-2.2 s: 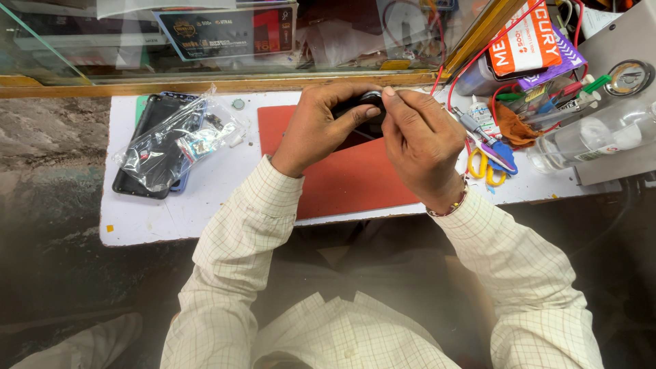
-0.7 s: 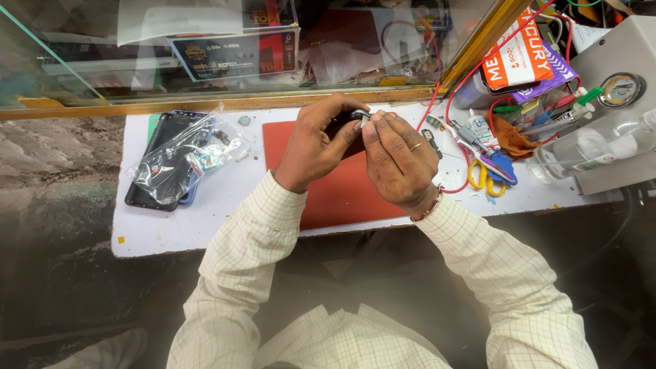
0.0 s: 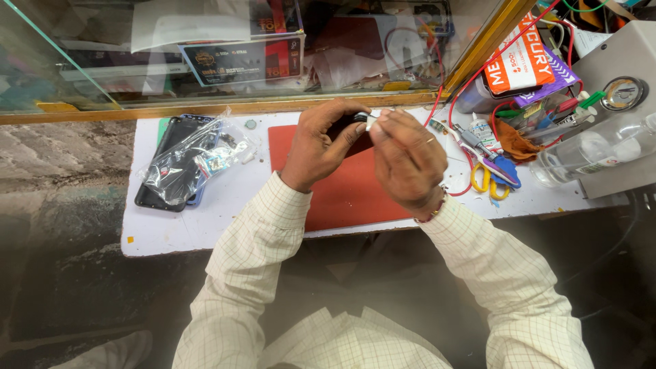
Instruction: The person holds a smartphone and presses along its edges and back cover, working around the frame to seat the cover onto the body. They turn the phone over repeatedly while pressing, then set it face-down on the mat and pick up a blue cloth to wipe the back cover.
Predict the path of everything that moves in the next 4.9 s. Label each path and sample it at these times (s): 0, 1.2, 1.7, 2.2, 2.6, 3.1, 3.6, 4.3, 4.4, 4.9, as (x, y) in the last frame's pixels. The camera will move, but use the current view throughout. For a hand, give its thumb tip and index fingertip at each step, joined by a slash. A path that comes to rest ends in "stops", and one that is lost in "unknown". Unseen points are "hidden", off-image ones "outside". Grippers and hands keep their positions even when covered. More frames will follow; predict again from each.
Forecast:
grey smartphone: (351, 128) (329, 172) (328, 173) (327, 175) (324, 178) (326, 178) (325, 179) (326, 177) stops
small metal pry blade: (374, 118) (388, 163) (384, 164) (380, 165) (379, 165) (378, 164) (378, 165) (402, 157) (405, 156) (419, 152)
left hand: (362, 125)/(364, 109) (374, 174)/(370, 160) (375, 175)/(371, 162) (372, 173)/(371, 163) (371, 172)/(374, 164) (371, 172)/(370, 169) (374, 173)/(371, 169) (373, 174)/(377, 171) (372, 174)/(377, 171) (382, 177)/(377, 173)
right hand: (377, 129)/(378, 124) (395, 163)/(395, 158) (392, 167)/(391, 160) (390, 172)/(385, 166) (385, 171)/(383, 164) (395, 166)/(386, 165) (390, 174)/(384, 165) (387, 180)/(384, 172) (389, 180)/(383, 171) (427, 153)/(423, 147)

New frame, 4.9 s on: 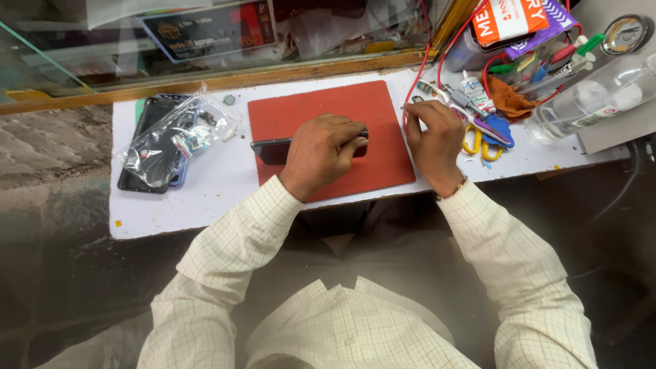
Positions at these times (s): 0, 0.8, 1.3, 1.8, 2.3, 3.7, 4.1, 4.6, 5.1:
grey smartphone: (310, 148) (362, 127) (348, 126) (343, 130) (370, 115) (341, 144) stops
left hand: (362, 142)/(357, 138) (351, 128)/(354, 108) (345, 127)/(347, 111) (341, 131)/(342, 118) (364, 119)/(365, 98) (377, 142)/(378, 136) (376, 144)/(379, 139) (372, 147)/(366, 139) (374, 148)/(369, 140)
right hand: (412, 115)/(406, 109) (368, 133)/(370, 113) (352, 128)/(360, 114) (349, 129)/(356, 118) (387, 117)/(394, 103) (385, 141)/(389, 132) (385, 144)/(390, 135) stops

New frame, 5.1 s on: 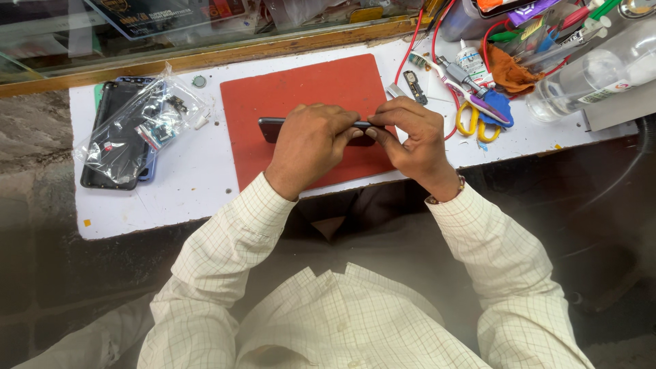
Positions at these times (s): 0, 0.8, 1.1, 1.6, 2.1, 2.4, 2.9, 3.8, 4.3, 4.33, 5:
grey smartphone: (318, 130) (300, 129) (300, 131) (301, 132) (317, 134) (293, 117) (296, 104) (310, 101) (321, 103) (320, 104) (295, 101)
left hand: (359, 132)/(353, 124) (337, 125)/(335, 112) (348, 124)/(340, 113) (347, 128)/(341, 113) (329, 142)/(326, 130) (274, 124)/(252, 111) (265, 114)/(250, 90) (276, 114)/(267, 96) (310, 114)/(305, 100) (310, 114)/(305, 100) (270, 105)/(269, 91)
right hand: (371, 130)/(372, 119) (412, 115)/(418, 101) (385, 101)/(400, 88) (399, 95)/(404, 87) (349, 158)/(355, 107) (314, 139)/(316, 111) (325, 107)/(326, 91) (328, 105)/(339, 85) (325, 111)/(337, 86) (324, 111)/(335, 88) (304, 118)/(305, 97)

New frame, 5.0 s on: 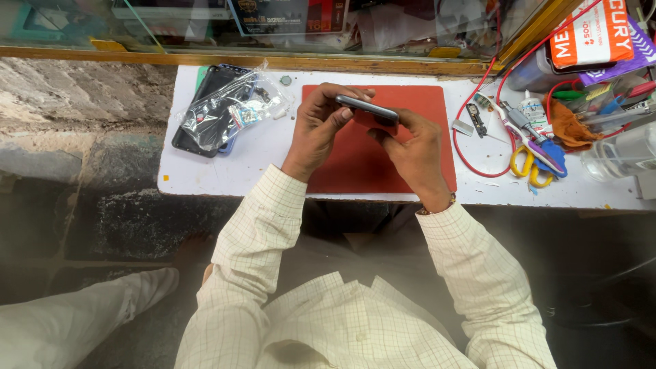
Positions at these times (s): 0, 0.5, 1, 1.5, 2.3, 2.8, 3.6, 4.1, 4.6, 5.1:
grey smartphone: (371, 113) (374, 111) (387, 107) (393, 103) (394, 115) (382, 109) (390, 112) (381, 117) stops
left hand: (351, 112)/(352, 99) (353, 106)/(350, 89) (349, 99)/(346, 88) (352, 97)/(350, 82) (374, 121)/(376, 100) (351, 123)/(357, 117) (385, 162)/(383, 155) (390, 120)/(390, 114) (396, 117)/(399, 116) (392, 118)/(396, 113)
right hand: (373, 130)/(380, 112) (391, 129)/(394, 117) (420, 131)/(432, 114) (431, 126)/(446, 113) (406, 122)/(416, 104) (386, 120)/(399, 105) (420, 122)/(432, 105) (409, 123)/(418, 106) (406, 127)/(413, 111) (407, 126)/(413, 112)

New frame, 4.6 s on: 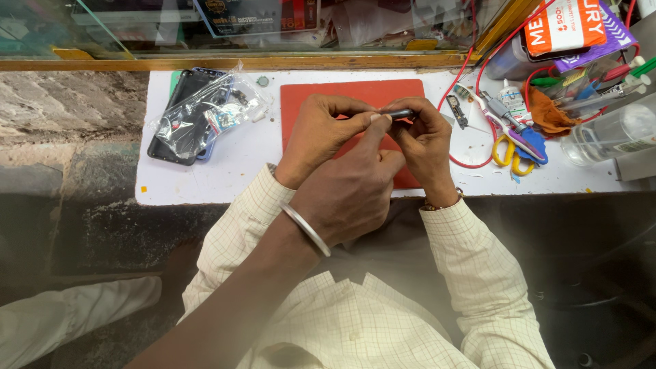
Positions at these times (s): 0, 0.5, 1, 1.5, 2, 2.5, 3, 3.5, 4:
grey smartphone: (359, 120) (361, 118) (356, 120) (362, 120) (366, 117) (347, 117) (370, 130) (359, 132) (370, 131)
left hand: (375, 115)/(378, 113) (372, 116)/(375, 110) (386, 115)/(377, 118) (366, 134)/(371, 105) (352, 123)/(359, 104) (335, 122)/(338, 104) (363, 198)/(366, 180) (281, 172)/(277, 154) (279, 169)/(278, 150)
right hand: (387, 123)/(392, 107) (388, 122)/(393, 108) (390, 121)/(394, 109) (382, 122)/(391, 105) (377, 128)/(383, 110) (372, 126)/(374, 108) (412, 140)/(360, 134) (389, 164)/(364, 125) (395, 147)/(377, 125)

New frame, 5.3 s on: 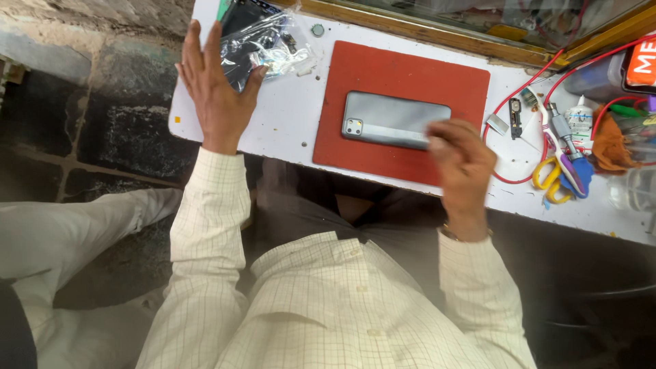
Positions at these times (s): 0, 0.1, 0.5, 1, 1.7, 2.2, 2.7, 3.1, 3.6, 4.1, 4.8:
large clear plastic sleeve: (261, 46) (261, 46) (275, 47) (285, 46) (281, 45) (277, 59) (280, 63) (266, 60) (268, 66) stops
small zip bag with blue part: (271, 62) (271, 62) (271, 62) (271, 62) (271, 62) (271, 62) (271, 62) (276, 121) (283, 120) (344, 171) (289, 100)
stacked black and blue phone housings: (243, 43) (243, 43) (243, 42) (247, 41) (246, 43) (246, 45) (248, 50) (241, 60) stops
left hand: (267, 68)/(217, 21) (270, 70)/(224, 19) (270, 69)/(232, 27) (266, 72)/(237, 37) (265, 71)/(235, 33) (240, 66)/(231, 39) (227, 52)/(199, 24) (282, 131)/(259, 107) (294, 130)/(280, 115) (348, 179)/(339, 173) (294, 113)/(273, 95)
right hand: (432, 140)/(432, 129) (382, 123)/(381, 108) (312, 39)/(314, 32) (332, 42)/(326, 31) (326, 47)/(322, 31) (319, 60)/(314, 46) (319, 65)/(309, 51) (325, 45)/(322, 31) (428, 123)/(430, 109) (387, 185)/(395, 164) (496, 206)/(501, 202)

